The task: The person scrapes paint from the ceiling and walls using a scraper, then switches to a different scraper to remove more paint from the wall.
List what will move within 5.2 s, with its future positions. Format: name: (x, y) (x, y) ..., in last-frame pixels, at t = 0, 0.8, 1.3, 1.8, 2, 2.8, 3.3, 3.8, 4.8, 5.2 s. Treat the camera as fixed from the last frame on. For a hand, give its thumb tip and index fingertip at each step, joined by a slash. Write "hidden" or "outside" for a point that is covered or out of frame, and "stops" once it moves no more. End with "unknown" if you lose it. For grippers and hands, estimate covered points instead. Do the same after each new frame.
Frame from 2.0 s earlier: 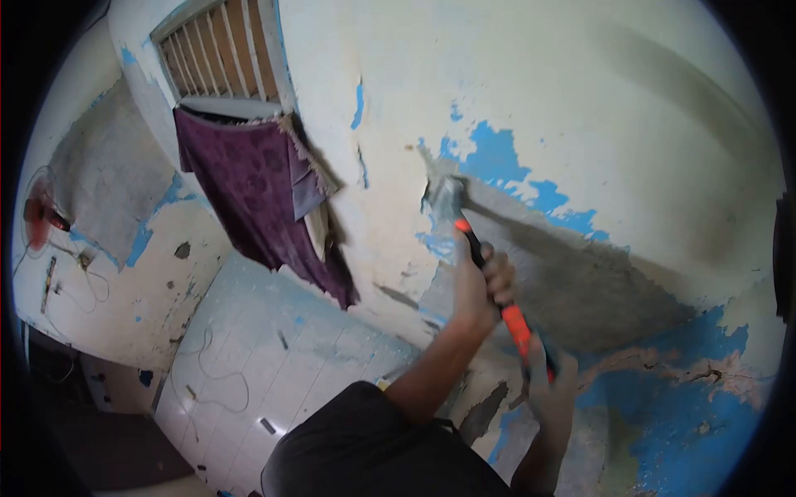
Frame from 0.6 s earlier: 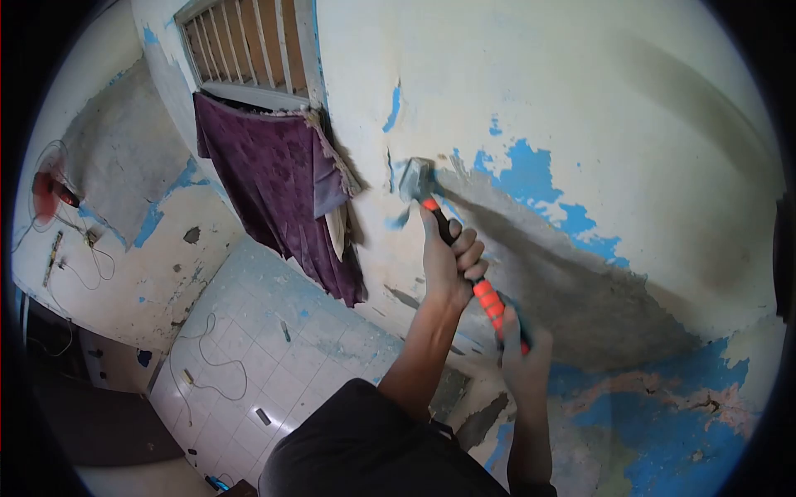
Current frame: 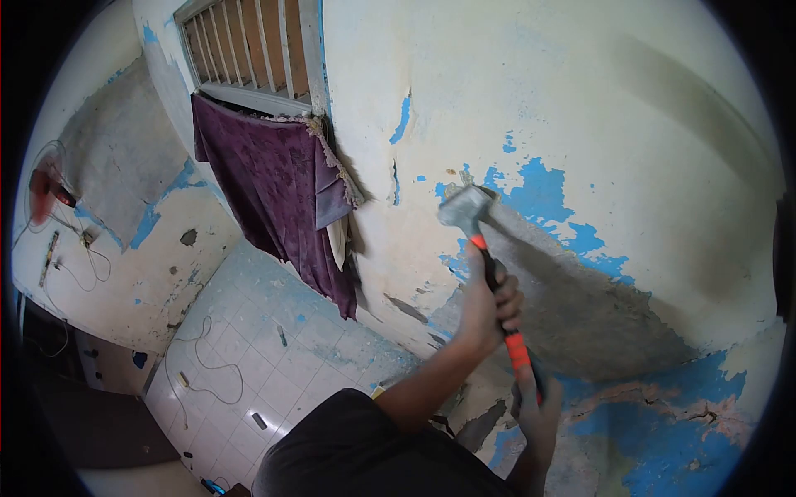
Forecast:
paint scraper with orange and black handle: (499, 293) (527, 323) (519, 302) (506, 288) (522, 300) (533, 334) (515, 321) (515, 324) (509, 321) (505, 310)
left hand: (467, 245)/(499, 279) (502, 263)/(529, 297) (483, 248)/(516, 280) (475, 243)/(509, 274) (482, 237)/(514, 270) (508, 294)/(534, 319) (492, 281)/(517, 309) (485, 279)/(511, 304) unknown
right hand: (529, 371)/(523, 358) (548, 397)/(537, 389) (550, 377)/(539, 374) (548, 368)/(535, 379) (552, 367)/(544, 382) (569, 394)/(559, 412) (544, 390)/(541, 390) (541, 390)/(537, 387) (536, 388)/(529, 405) (539, 371)/(531, 386)

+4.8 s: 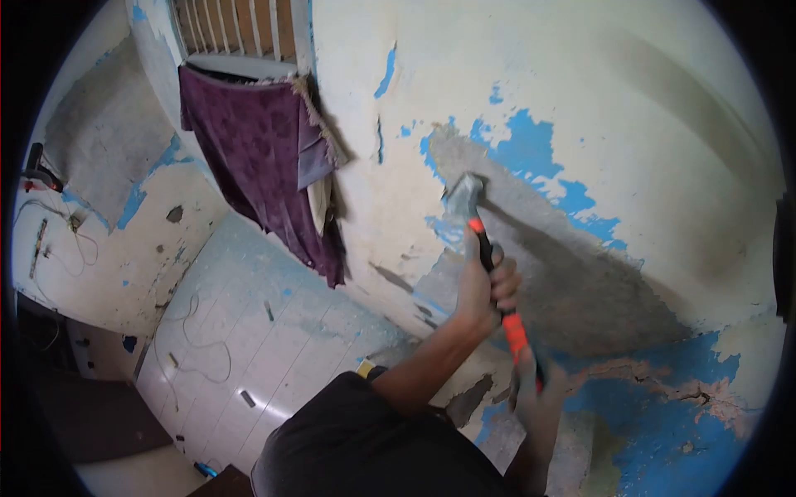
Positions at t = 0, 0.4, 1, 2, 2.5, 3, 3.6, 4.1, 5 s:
paint scraper with orange and black handle: (496, 281) (492, 268) (473, 259) (455, 260) (443, 254) (420, 242) (403, 233) (404, 243) (411, 238)
right hand: (526, 353)/(519, 371) (529, 335)/(520, 352) (509, 325)/(501, 346) (479, 326)/(466, 341) (463, 322)/(452, 319) (434, 304)/(415, 316) (377, 294)/(375, 297) (374, 295)/(377, 312) (373, 294)/(375, 311)

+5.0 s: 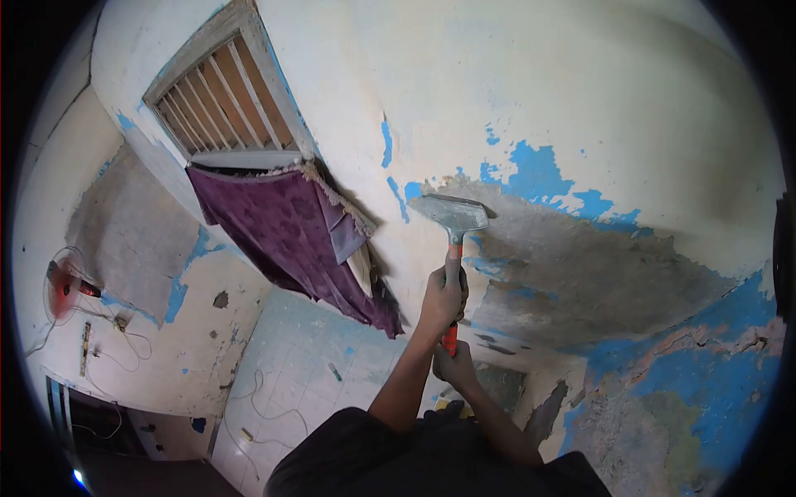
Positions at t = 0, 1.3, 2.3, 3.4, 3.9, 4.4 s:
paint scraper with orange and black handle: (454, 286) (471, 299) (506, 326) (539, 303) (514, 292) (545, 304)
left hand: (453, 245)/(457, 284) (463, 261)/(474, 295) (492, 286)/(507, 319) (501, 271)/(528, 290) (470, 264)/(497, 279) (500, 263)/(527, 282)
right hand: (433, 343)/(438, 359) (474, 341)/(466, 360) (517, 375)/(506, 368) (587, 361)/(587, 344) (570, 333)/(571, 336) (586, 357)/(585, 341)

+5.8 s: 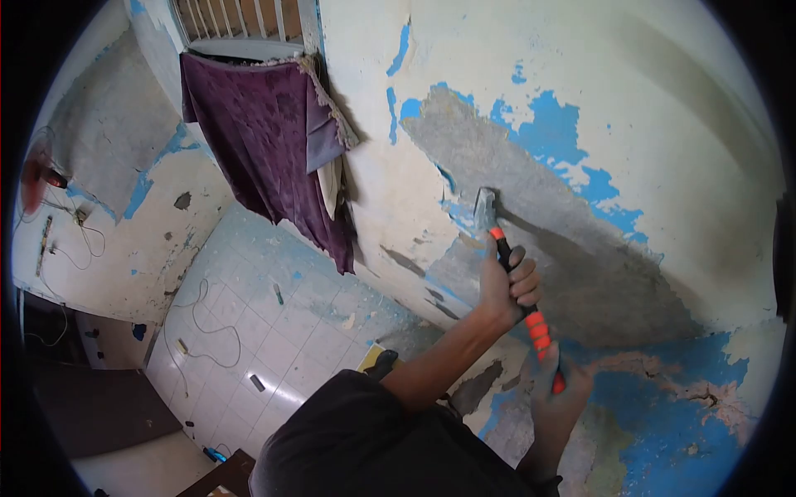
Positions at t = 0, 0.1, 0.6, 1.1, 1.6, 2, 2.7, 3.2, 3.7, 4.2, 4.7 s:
paint scraper with orange and black handle: (517, 282) (519, 286) (480, 294) (453, 271) (443, 266) (437, 268) (454, 246) (445, 266) (463, 233) (453, 268) (466, 239)
left hand: (488, 232)/(512, 262) (488, 235)/(513, 265) (467, 254)/(481, 287) (451, 245)/(453, 275) (442, 240)/(442, 269) (439, 243)/(440, 272) (452, 224)/(453, 258) (446, 234)/(447, 267) (460, 208)/(463, 247) (450, 242)/(456, 273) (459, 211)/(471, 248)
right hand: (548, 354)/(545, 349) (553, 356)/(551, 347) (476, 348)/(476, 355) (433, 308)/(437, 316) (418, 302)/(418, 306) (411, 309)/(411, 323) (425, 295)/(425, 306) (425, 303)/(427, 318) (435, 284)/(438, 300) (432, 317)/(434, 326) (450, 295)/(456, 306)

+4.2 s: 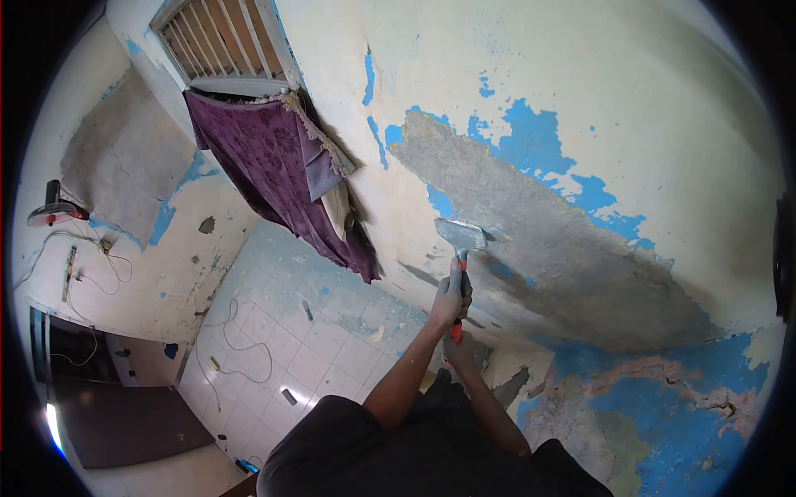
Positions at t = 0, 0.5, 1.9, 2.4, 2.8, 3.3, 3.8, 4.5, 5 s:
paint scraper with orange and black handle: (460, 285) (467, 256) (510, 303) (502, 287) (505, 287) (478, 278) (497, 279) (503, 285) (484, 283)
left hand: (453, 260)/(462, 290) (454, 231)/(470, 266) (477, 242)/(505, 279) (466, 230)/(492, 267) (468, 237)/(495, 274) (442, 227)/(466, 260) (460, 229)/(487, 262) (469, 238)/(492, 265) (458, 235)/(476, 265)
right hand: (444, 333)/(447, 341) (457, 312)/(465, 322) (545, 350)/(518, 369) (545, 332)/(520, 354) (546, 327)/(523, 348) (516, 318)/(497, 341) (542, 324)/(518, 346) (550, 327)/(526, 345) (522, 323)/(503, 343)

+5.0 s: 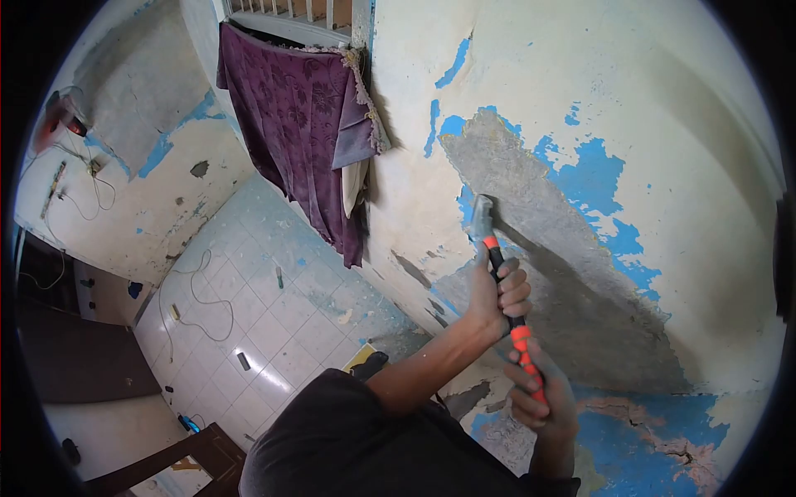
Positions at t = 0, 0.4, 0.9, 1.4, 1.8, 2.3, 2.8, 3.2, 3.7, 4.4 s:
paint scraper with orange and black handle: (507, 297) (515, 299) (510, 308) (528, 308) (530, 309) (509, 306) (504, 298) (508, 307) (507, 313) (500, 308)
left hand: (486, 243)/(502, 277) (487, 246)/(509, 277) (490, 254)/(511, 290) (509, 255)/(531, 276) (505, 251)/(527, 271) (486, 251)/(511, 274) (482, 244)/(505, 266) (492, 253)/(512, 273) (488, 260)/(510, 284) (481, 255)/(500, 277)
right hand: (538, 343)/(518, 359) (547, 337)/(527, 351) (518, 379)/(524, 360) (546, 373)/(534, 375) (546, 369)/(537, 377) (521, 376)/(516, 376) (520, 373)/(518, 368) (515, 379)/(510, 384) (517, 378)/(513, 372) (514, 371)/(508, 385)

